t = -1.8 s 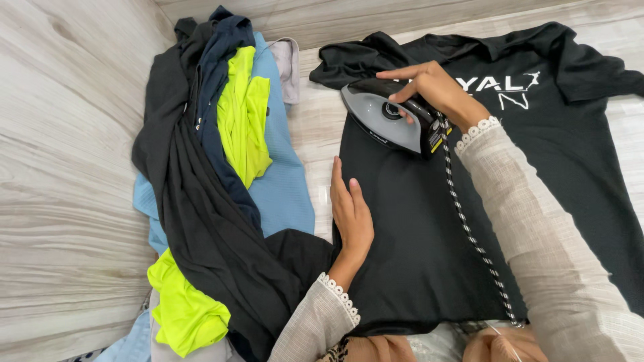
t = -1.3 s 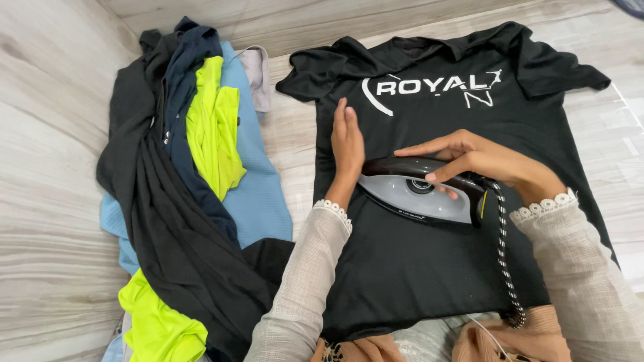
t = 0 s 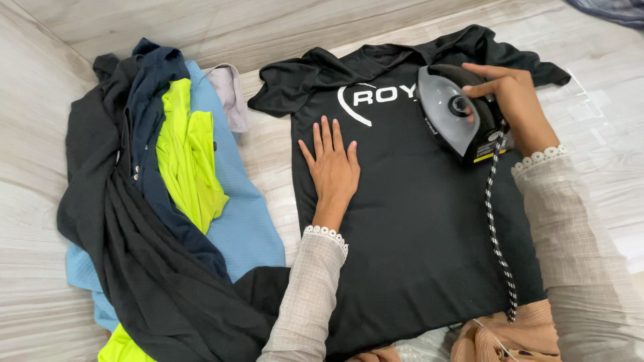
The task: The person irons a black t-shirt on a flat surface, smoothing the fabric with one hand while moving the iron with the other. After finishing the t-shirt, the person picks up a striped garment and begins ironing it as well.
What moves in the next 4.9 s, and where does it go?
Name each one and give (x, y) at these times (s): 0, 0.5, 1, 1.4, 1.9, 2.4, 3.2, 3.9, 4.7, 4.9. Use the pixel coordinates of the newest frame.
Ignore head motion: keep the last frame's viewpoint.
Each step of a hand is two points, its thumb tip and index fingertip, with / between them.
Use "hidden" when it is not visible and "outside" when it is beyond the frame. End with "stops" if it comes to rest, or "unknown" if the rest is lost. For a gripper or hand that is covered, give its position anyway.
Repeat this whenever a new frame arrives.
black and grey electric iron: (461, 113) (396, 174) (485, 155) (469, 161) (494, 206) (548, 151) (574, 163) (565, 213) (477, 111) (484, 117)
black t-shirt with white ROYAL print: (418, 186) (418, 186) (418, 186) (418, 186) (439, 178) (439, 178) (460, 192) (464, 201) (425, 201) (427, 203)
left hand: (354, 143)/(334, 121) (343, 137)/(329, 123) (361, 142)/(328, 121) (362, 145)/(326, 121) (443, 136)/(427, 110) (466, 166)/(459, 134) (475, 194)/(470, 159) (428, 169)/(426, 140) (355, 155)/(345, 131) (358, 158)/(346, 134)
right hand: (470, 92)/(462, 62) (394, 167)/(386, 132) (485, 139)/(488, 105) (475, 151)/(472, 119) (506, 203)/(510, 163) (565, 135)/(568, 104) (590, 153)/(597, 120) (573, 208)/(578, 163) (486, 90)/(480, 62) (494, 98)/(490, 69)

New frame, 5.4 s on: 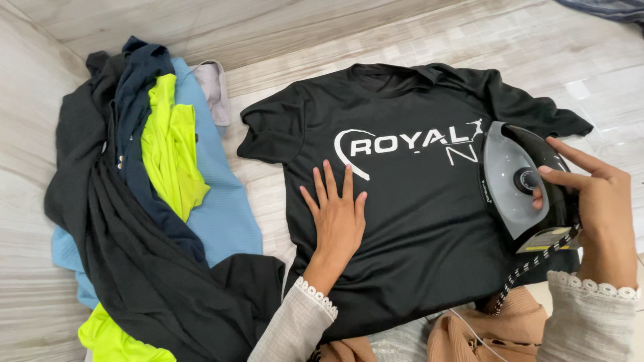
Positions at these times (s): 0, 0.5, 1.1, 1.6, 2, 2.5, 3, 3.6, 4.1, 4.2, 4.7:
black and grey electric iron: (527, 186) (458, 144) (466, 95) (532, 125) (476, 147) (498, 91) (407, 144) (444, 89) (513, 115) (500, 119) (401, 180)
black t-shirt with white ROYAL print: (418, 211) (425, 212) (423, 211) (439, 218) (444, 223) (439, 226) (430, 224) (432, 218) (446, 227) (445, 228) (436, 230)
left hand: (364, 193)/(348, 165) (415, 161)/(407, 132) (412, 163)/(407, 134) (428, 178)/(428, 148) (436, 188)/(436, 156) (419, 181)/(419, 151) (384, 164)/(361, 134) (386, 166)/(370, 139) (403, 170)/(386, 140) (384, 155)/(365, 131) (353, 151)/(336, 125)
right hand: (546, 177)/(548, 141) (464, 128)/(464, 98) (480, 76)/(470, 52) (552, 107)/(553, 78) (489, 135)/(486, 103) (512, 66)/(513, 44) (413, 129)/(395, 105) (458, 68)/(447, 45) (538, 96)/(533, 65) (505, 113)/(511, 75) (393, 172)/(370, 150)

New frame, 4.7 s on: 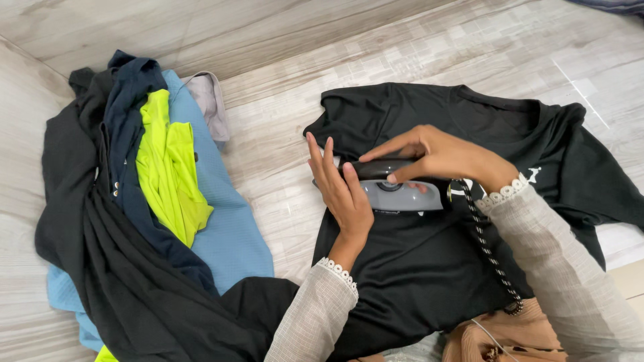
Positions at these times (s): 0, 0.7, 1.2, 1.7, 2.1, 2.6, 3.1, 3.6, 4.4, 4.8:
black and grey electric iron: (399, 188) (422, 108) (445, 109) (463, 117) (462, 117) (463, 119) (460, 122) (344, 132) (339, 129) (384, 141)
black t-shirt with white ROYAL print: (443, 239) (449, 241) (453, 241) (438, 237) (436, 236) (444, 240) (450, 237) (433, 241) (424, 243) (427, 244)
left hand: (347, 163)/(328, 137) (388, 175)/(367, 148) (368, 155)/(366, 134) (365, 111)/(356, 102) (330, 46)/(317, 37) (355, 134)/(343, 112) (391, 199)/(365, 200) (393, 213)/(367, 215) (397, 214)/(369, 220) (358, 170)/(348, 157)
right hand: (391, 181)/(365, 160) (426, 88)/(414, 66) (450, 91)/(443, 64) (468, 95)/(467, 69) (464, 95)/(465, 68) (464, 97)/(466, 71) (459, 111)/(458, 76) (340, 119)/(325, 97) (333, 109)/(321, 90) (386, 122)/(369, 103)

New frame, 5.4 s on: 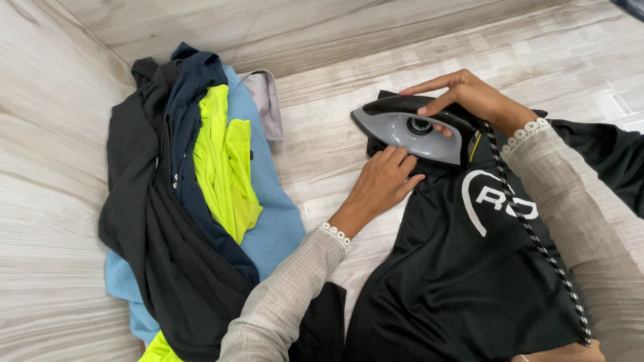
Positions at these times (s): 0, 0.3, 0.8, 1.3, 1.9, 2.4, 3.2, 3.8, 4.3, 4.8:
black and grey electric iron: (418, 130) (417, 105) (426, 140) (442, 104) (450, 143) (520, 131) (454, 126) (511, 150) (489, 148) (539, 148)
black t-shirt with white ROYAL print: (498, 261) (494, 260) (496, 258) (492, 259) (491, 249) (494, 242) (471, 243) (474, 238) (473, 246) (474, 251)
left hand: (423, 179)/(411, 166) (421, 176)/(408, 169) (429, 176)/(410, 178) (428, 180)/(422, 156) (384, 142)/(371, 117) (366, 141)/(336, 120) (392, 147)/(387, 120) (376, 146)/(356, 119) (355, 162)/(335, 131) (343, 175)/(325, 135)
right hand: (425, 115)/(406, 96) (422, 82)/(414, 62) (435, 123)/(413, 106) (446, 80)/(441, 57) (457, 125)/(445, 100) (529, 112)/(522, 87) (456, 102)/(451, 79) (520, 133)/(507, 107) (488, 133)/(484, 101) (554, 130)/(544, 102)

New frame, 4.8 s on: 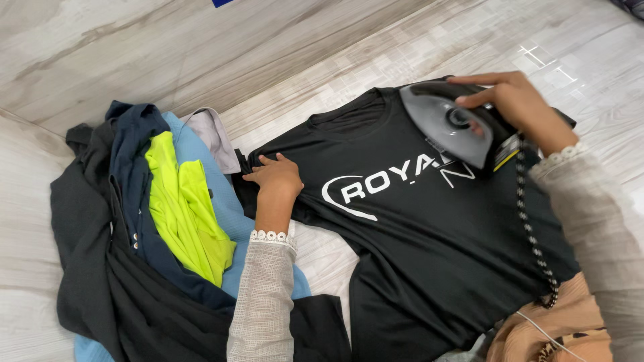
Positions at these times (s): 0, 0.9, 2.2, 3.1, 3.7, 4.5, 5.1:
black and grey electric iron: (458, 125) (435, 113) (480, 132) (528, 110) (525, 101) (599, 64) (637, 72)
black t-shirt with white ROYAL print: (438, 229) (431, 228) (438, 231) (445, 228) (450, 230) stops
left hand: (302, 188)/(277, 154) (288, 194)/(275, 155) (420, 114)/(401, 95) (489, 87)/(464, 68) (487, 96)/(464, 75) (501, 113)/(480, 83) (496, 111)/(476, 84)
right hand: (464, 106)/(451, 84) (434, 95)/(419, 74) (487, 106)/(474, 84) (537, 85)/(526, 60) (541, 73)/(524, 54) (621, 29)/(617, 9) outside

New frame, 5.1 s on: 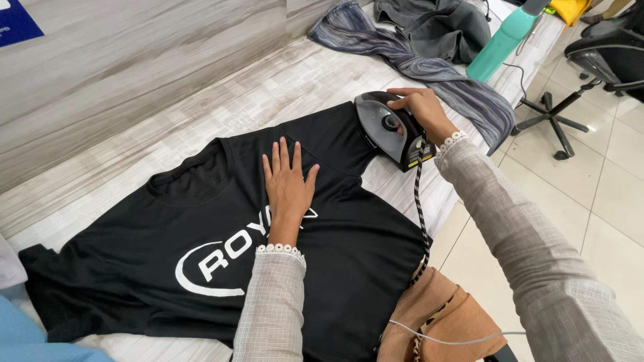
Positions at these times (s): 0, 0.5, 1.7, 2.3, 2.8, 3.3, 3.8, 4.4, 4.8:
black and grey electric iron: (392, 129) (336, 152) (342, 149) (358, 142) (376, 143) (402, 133) (350, 173) (377, 148) (408, 131)
left hand: (317, 165)/(296, 143) (308, 164)/(287, 144) (290, 166)/(275, 147) (292, 165)/(279, 145) (288, 166)/(276, 147) (290, 166)/(278, 147) (300, 167)/(285, 144) (310, 169)/(286, 145) (311, 168)/(286, 143)
right hand: (393, 107)/(386, 92) (338, 132)/(327, 115) (346, 129)/(329, 112) (365, 128)/(346, 112) (384, 124)/(366, 109) (406, 110)/(397, 96) (350, 153)/(343, 137) (380, 129)/(370, 114) (416, 105)/(409, 92)

